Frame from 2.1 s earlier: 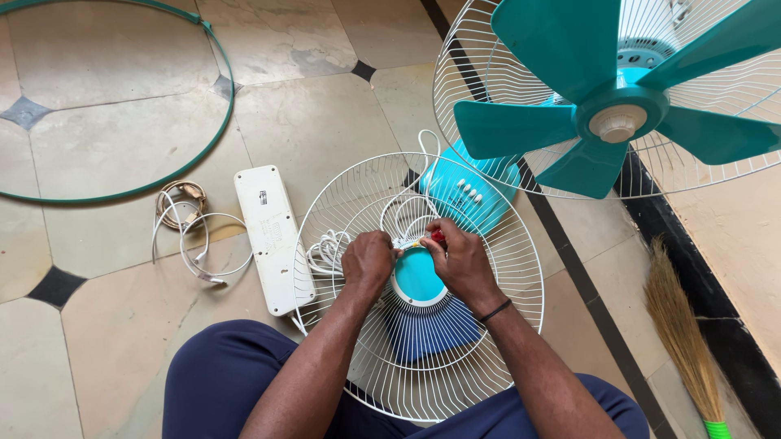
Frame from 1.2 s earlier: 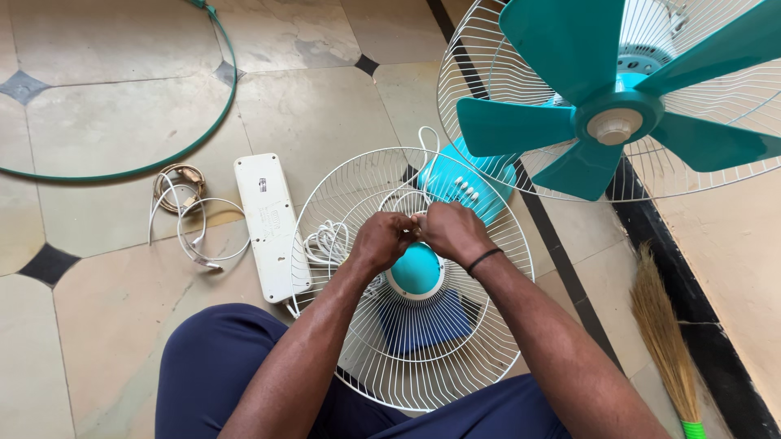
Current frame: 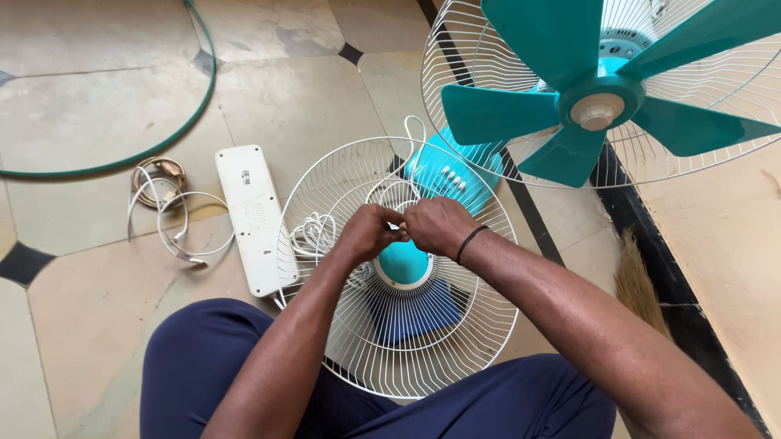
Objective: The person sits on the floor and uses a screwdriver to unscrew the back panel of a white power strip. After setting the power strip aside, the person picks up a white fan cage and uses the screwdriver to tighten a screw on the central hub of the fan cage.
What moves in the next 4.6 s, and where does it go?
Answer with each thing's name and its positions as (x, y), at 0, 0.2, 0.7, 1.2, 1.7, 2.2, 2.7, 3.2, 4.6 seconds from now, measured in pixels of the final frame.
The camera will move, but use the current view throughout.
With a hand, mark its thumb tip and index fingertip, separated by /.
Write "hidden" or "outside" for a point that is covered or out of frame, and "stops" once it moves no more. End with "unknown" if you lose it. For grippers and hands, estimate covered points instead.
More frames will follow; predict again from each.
right hand: (407, 226)/(423, 227) (408, 228)/(424, 230) (391, 222)/(420, 226) (406, 229)/(402, 221) (391, 231)/(405, 205) (399, 230)/(390, 230) (395, 219)/(417, 211) (404, 228)/(385, 217) (387, 209)/(428, 220)

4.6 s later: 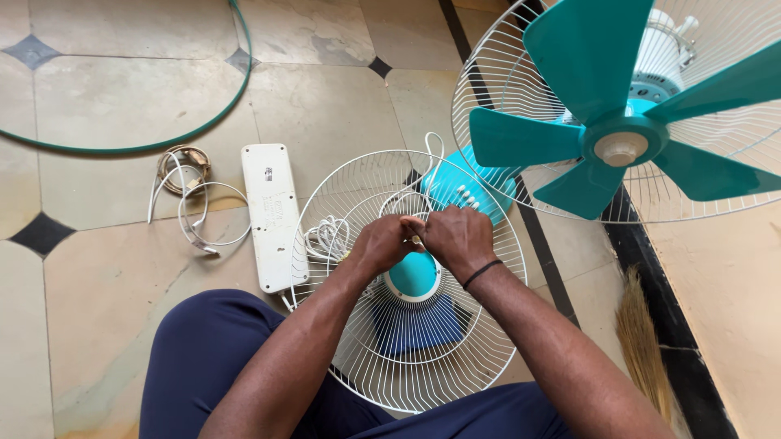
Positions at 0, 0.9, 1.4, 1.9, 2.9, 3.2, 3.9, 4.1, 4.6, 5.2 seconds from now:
white wire fan cage with teal hub: (412, 276) (415, 275) (412, 274) (411, 276) (413, 277) (413, 278) (411, 274) (414, 278) (419, 283) (422, 290)
yellow and red screwdriver: hidden (423, 233) hidden hidden hidden (429, 230) (424, 231) (439, 233) (466, 264) (472, 276)
left hand: (419, 250)/(421, 234) (420, 246)/(412, 240) (421, 248)/(423, 239) (425, 245)/(420, 237) (422, 246)/(412, 236) (422, 243)/(417, 239) (420, 245)/(417, 235) (424, 255)/(413, 226) (379, 194)/(360, 184) (319, 209)/(314, 226)
right hand: (405, 223)/(443, 238) (418, 233)/(426, 225) (410, 226)/(438, 229) (419, 228)/(438, 228) (417, 230)/(444, 235) (429, 231)/(440, 226) (419, 216)/(439, 234) (452, 226)/(463, 244) (498, 255)/(484, 268) (493, 265)/(488, 290)

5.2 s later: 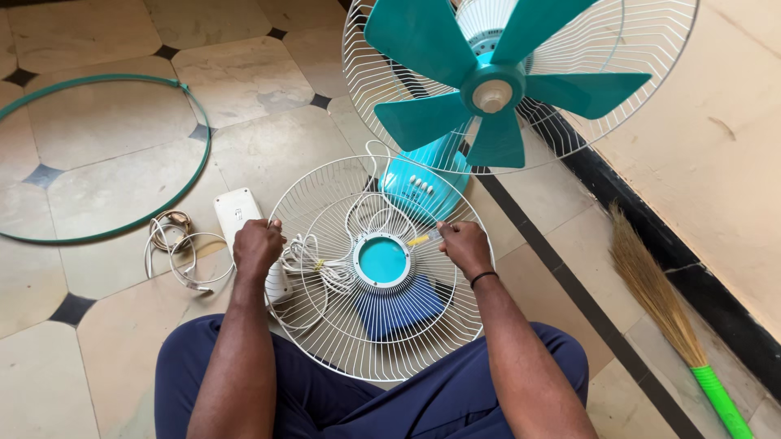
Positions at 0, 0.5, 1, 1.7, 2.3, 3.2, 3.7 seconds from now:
white wire fan cage with teal hub: (381, 262) (361, 274) (183, 199) (235, 56) (252, 106) (290, 111) (280, 111)
yellow and red screwdriver: (425, 239) (424, 242) (455, 207) (447, 198) (431, 193) (402, 197) (413, 195)
left hand: (278, 222)/(281, 239) (241, 213)/(240, 232) outside outside (218, 177)/(212, 179) (268, 163)/(270, 177) (242, 179)/(218, 162)
right hand: (439, 223)/(444, 246) (443, 225)/(444, 239) (493, 200)/(478, 215) (480, 189)/(463, 202) (460, 189)/(445, 201) (430, 199)/(417, 207) (437, 205)/(426, 207)

